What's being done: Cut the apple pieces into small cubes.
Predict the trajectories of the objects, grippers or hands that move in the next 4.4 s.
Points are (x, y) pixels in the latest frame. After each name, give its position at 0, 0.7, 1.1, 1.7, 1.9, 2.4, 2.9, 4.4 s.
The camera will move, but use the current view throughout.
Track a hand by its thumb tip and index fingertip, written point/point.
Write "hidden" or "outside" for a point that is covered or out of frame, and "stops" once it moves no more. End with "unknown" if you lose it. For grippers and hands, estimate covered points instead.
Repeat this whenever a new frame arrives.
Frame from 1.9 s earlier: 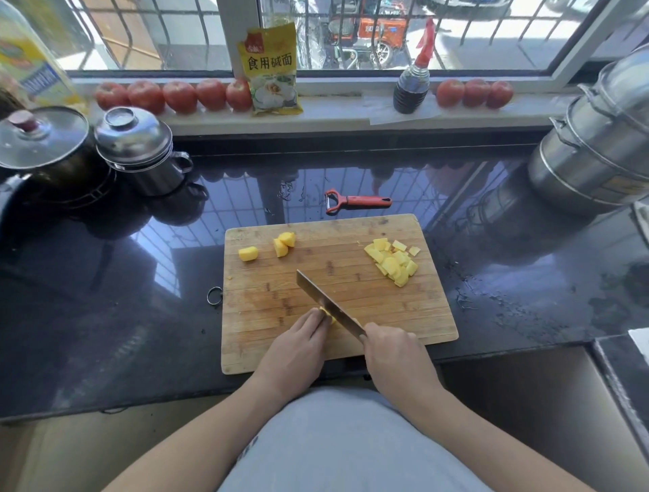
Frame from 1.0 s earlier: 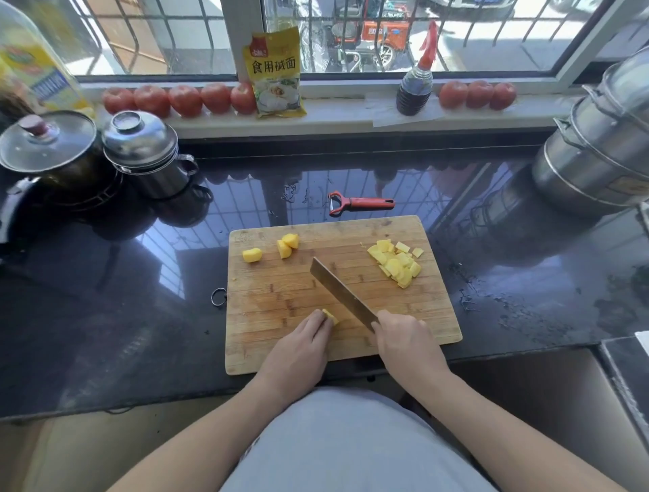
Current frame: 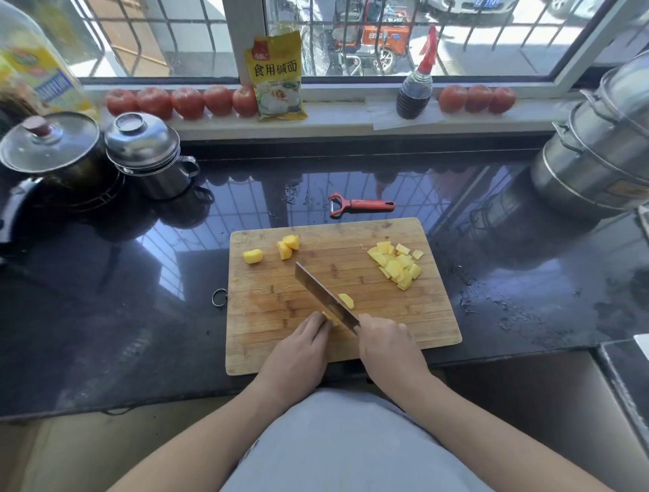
cleaver with wooden handle: (327, 297) (337, 315) (332, 304) (332, 313) (319, 295) (333, 311) (335, 316) (364, 287)
peeled yellow apple piece: (330, 318) (330, 319) (329, 319) (329, 319) (328, 318) (326, 319) (327, 320) (378, 282)
left hand: (317, 361)/(330, 325) (319, 351)/(330, 323) (318, 360)/(329, 324) (316, 357)/(330, 326) (315, 357)/(330, 322) (316, 360)/(329, 326) (316, 351)/(327, 324) (279, 278)/(292, 266)
right hand: (363, 324)/(364, 336) (382, 343)/(376, 351) (366, 332)/(369, 345) (376, 341)/(369, 349) (354, 320)/(355, 330) (370, 341)/(370, 351) (372, 343)/(369, 349) (418, 311)/(412, 307)

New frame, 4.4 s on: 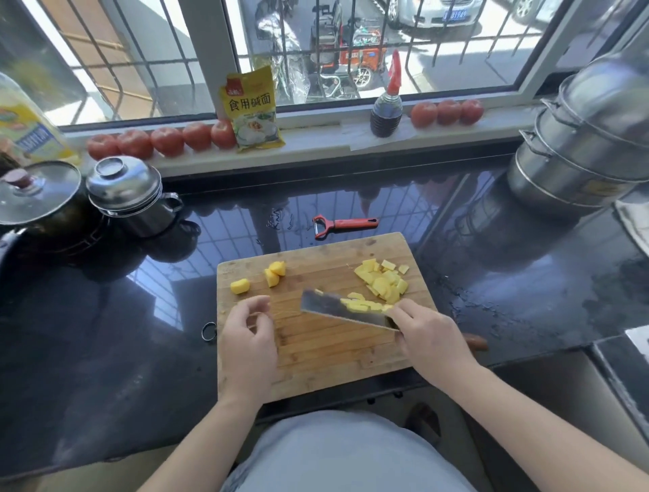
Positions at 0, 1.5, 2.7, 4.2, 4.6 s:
cleaver with wooden handle: (348, 310) (369, 340) (389, 285) (369, 313) (389, 303)
peeled yellow apple piece: (278, 268) (278, 268) (283, 269) (354, 366) (319, 331)
left hand: (260, 312)/(272, 299) (320, 307)/(351, 300) (283, 271)/(285, 257) (345, 355)/(343, 329) (316, 333)/(323, 315)
right hand: (403, 329)/(397, 326) (437, 362)/(422, 359) (407, 314)/(402, 319) (395, 339)/(387, 344) (410, 332)/(402, 335)

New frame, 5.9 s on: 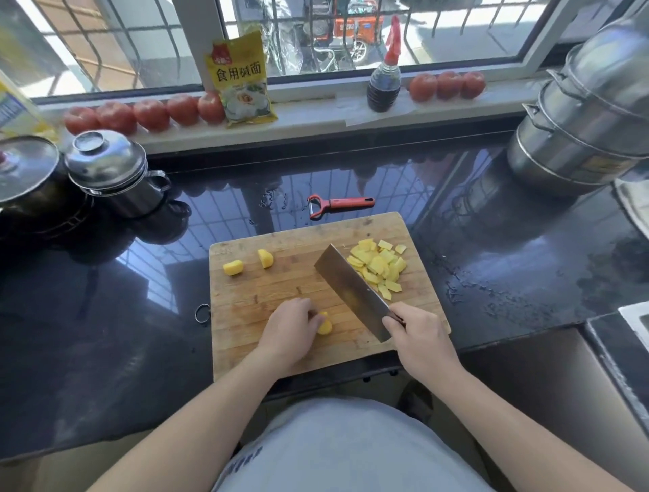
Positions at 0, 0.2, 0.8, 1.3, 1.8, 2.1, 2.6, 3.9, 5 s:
cleaver with wooden handle: (354, 291) (355, 292) (349, 292) (366, 289) (353, 294) (333, 306) (332, 310) (346, 288) (335, 307)
peeled yellow apple piece: (323, 325) (313, 317) (323, 322) (328, 314) (329, 321) (332, 323) (331, 322) stops
left hand: (321, 311)/(317, 315) (299, 301)/(298, 305) (329, 328)/(321, 311) (321, 291)/(315, 299) (328, 324)/(326, 314) (318, 343)/(334, 321) (319, 342)/(330, 327) (329, 317)/(334, 340) (330, 321)/(335, 344)
right hand: (387, 316)/(382, 324) (387, 316)/(383, 326) (381, 315)/(377, 327) (399, 314)/(395, 330) (384, 318)/(384, 331) (372, 343)/(374, 352) (379, 369)/(373, 362) (375, 316)/(375, 323) (385, 358)/(377, 354)

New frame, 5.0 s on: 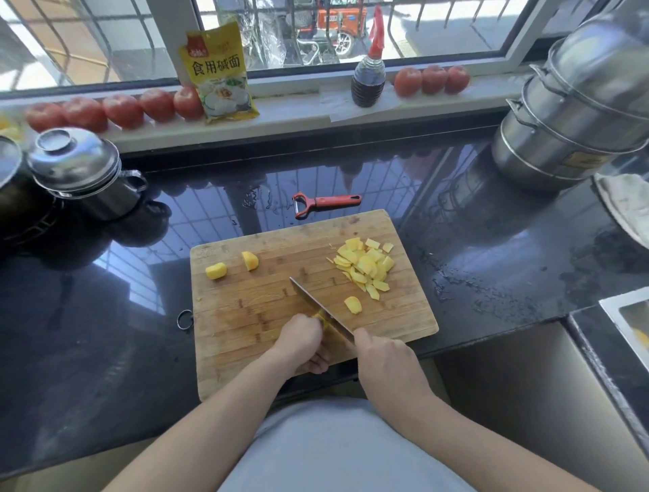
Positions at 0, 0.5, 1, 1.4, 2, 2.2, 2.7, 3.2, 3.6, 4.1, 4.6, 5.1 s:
cleaver with wooden handle: (322, 309) (324, 305) (309, 297) (325, 307) (308, 299) (319, 300) (325, 315) (322, 298) (322, 314) (305, 296) (324, 315) (331, 322)
left hand: (317, 323)/(324, 346) (318, 319)/(319, 338) (319, 321)/(323, 343) (314, 329)/(325, 346) (316, 333)/(326, 350) (314, 332)/(324, 343) (314, 330)/(322, 341) (313, 332)/(324, 341) (313, 329)/(324, 336) (317, 332)/(331, 345) (313, 330)/(321, 330) (315, 321)/(324, 322)
right hand: (374, 360)/(365, 357) (370, 358)/(366, 355) (353, 333)/(346, 335) (371, 364)/(368, 358) (351, 334)/(344, 336) (361, 355)/(358, 351) (373, 354)/(362, 354) (359, 336)/(355, 341) (372, 351)/(362, 354) (343, 331)/(338, 330) (362, 350)/(358, 356) (374, 365)/(369, 362)

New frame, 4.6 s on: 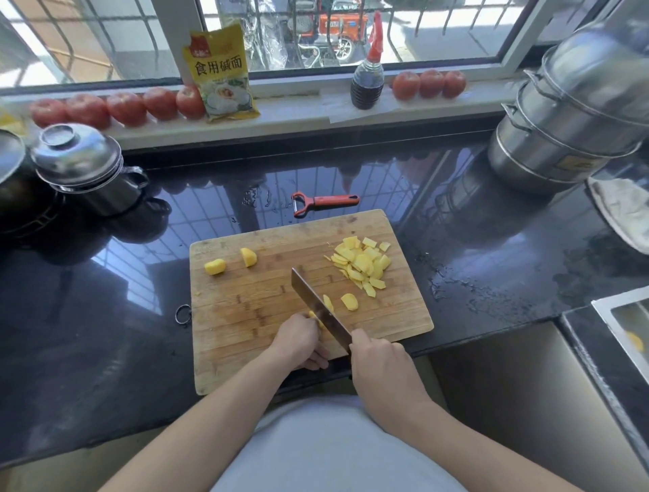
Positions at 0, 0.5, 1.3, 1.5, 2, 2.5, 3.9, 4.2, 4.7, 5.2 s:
cleaver with wooden handle: (321, 309) (328, 316) (315, 279) (326, 273) (303, 297) (336, 314) (337, 280) (335, 285) (336, 289) (341, 291)
peeled yellow apple piece: (248, 257) (248, 257) (248, 257) (248, 257) (248, 257) (248, 257) (277, 296) (271, 313) (288, 314) (288, 294)
left hand: (311, 325)/(318, 327) (313, 316)/(321, 318) (318, 309)/(321, 317) (295, 304)/(302, 309) (348, 303)/(359, 287) (293, 258)/(313, 239) (272, 299)/(275, 298) (261, 331)/(263, 326) (284, 309)/(280, 313) (295, 295)/(293, 280)
right hand: (359, 345)/(355, 350) (370, 360)/(365, 356) (347, 299)/(349, 305) (373, 294)/(371, 292) (376, 297)/(368, 303) (375, 327)/(368, 324) (367, 305)/(368, 316) (365, 312)/(362, 321) (367, 316)/(364, 326) (369, 318)/(365, 326)

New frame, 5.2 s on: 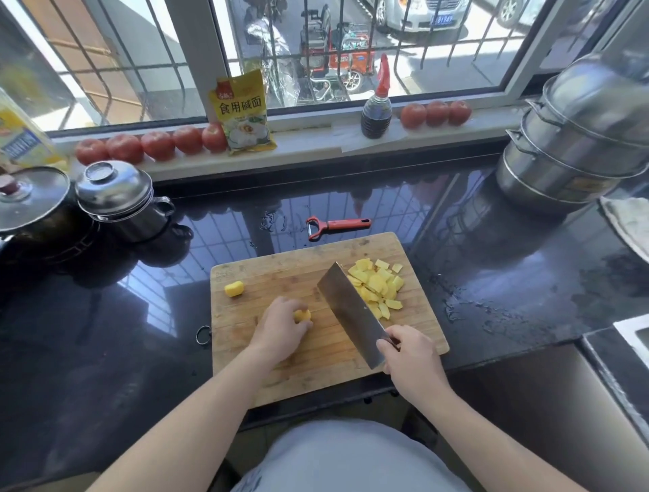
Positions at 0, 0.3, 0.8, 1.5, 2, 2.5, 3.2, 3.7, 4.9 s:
cleaver with wooden handle: (354, 312) (355, 313) (352, 316) (328, 328) (327, 334) (328, 333) (325, 317) (327, 323) (323, 317)
peeled yellow apple piece: (302, 315) (309, 326) (322, 344) stops
left hand: (309, 317)/(307, 302) (325, 319)/(311, 320) (326, 344)/(320, 326) (318, 356)/(320, 348) (318, 356)/(319, 353) (316, 358)/(318, 354) (317, 350)/(315, 350) (315, 354)/(319, 349) (314, 336)/(312, 339)
right hand: (382, 339)/(378, 347) (384, 339)/(380, 347) (382, 341)/(377, 349) (364, 374)/(361, 373) (371, 385)/(362, 377) (375, 396)/(363, 379) (359, 368)/(357, 367) (365, 381)/(361, 376) (355, 361)/(353, 365)

